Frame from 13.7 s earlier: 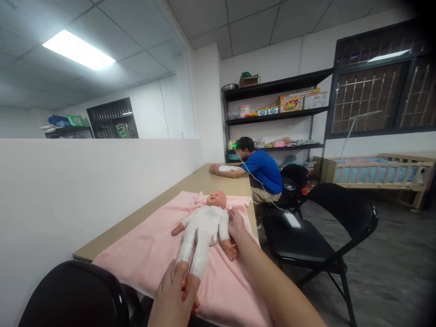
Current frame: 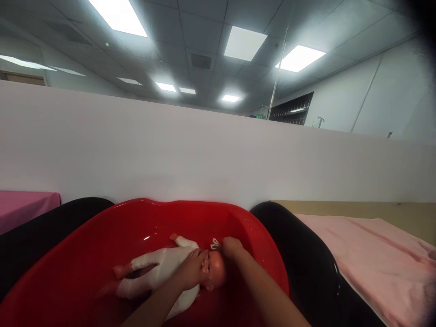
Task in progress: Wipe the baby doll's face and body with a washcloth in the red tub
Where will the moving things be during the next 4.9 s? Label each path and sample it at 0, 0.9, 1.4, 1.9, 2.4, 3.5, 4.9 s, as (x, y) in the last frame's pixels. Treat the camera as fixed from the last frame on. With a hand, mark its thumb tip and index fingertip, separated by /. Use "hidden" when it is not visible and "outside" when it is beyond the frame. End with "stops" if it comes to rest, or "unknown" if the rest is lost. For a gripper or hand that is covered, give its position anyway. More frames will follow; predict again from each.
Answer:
white washcloth: (215, 244) (224, 261) (218, 286) (229, 276) (208, 247) (208, 247) (219, 242)
left hand: (208, 278)/(210, 255) (203, 272)/(205, 252) (204, 276)/(206, 251) (204, 276)/(206, 250) (204, 276)/(205, 255) (204, 276)/(204, 252) (204, 277)/(202, 247)
right hand: (218, 247)/(221, 248) (223, 259)/(223, 259) (217, 285)/(217, 279) (218, 256)/(220, 254) (217, 253)/(211, 250) (222, 255)/(212, 252) (222, 232)/(222, 232)

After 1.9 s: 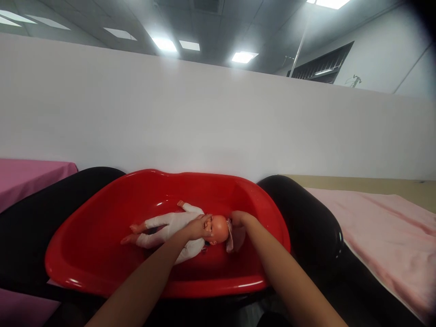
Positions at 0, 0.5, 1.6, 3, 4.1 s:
white washcloth: (234, 237) (215, 213) (215, 214) (225, 209) hidden
right hand: (224, 221)/(226, 220) (223, 219)/(217, 215) (227, 220)/(218, 217) (228, 201)/(228, 201) unknown

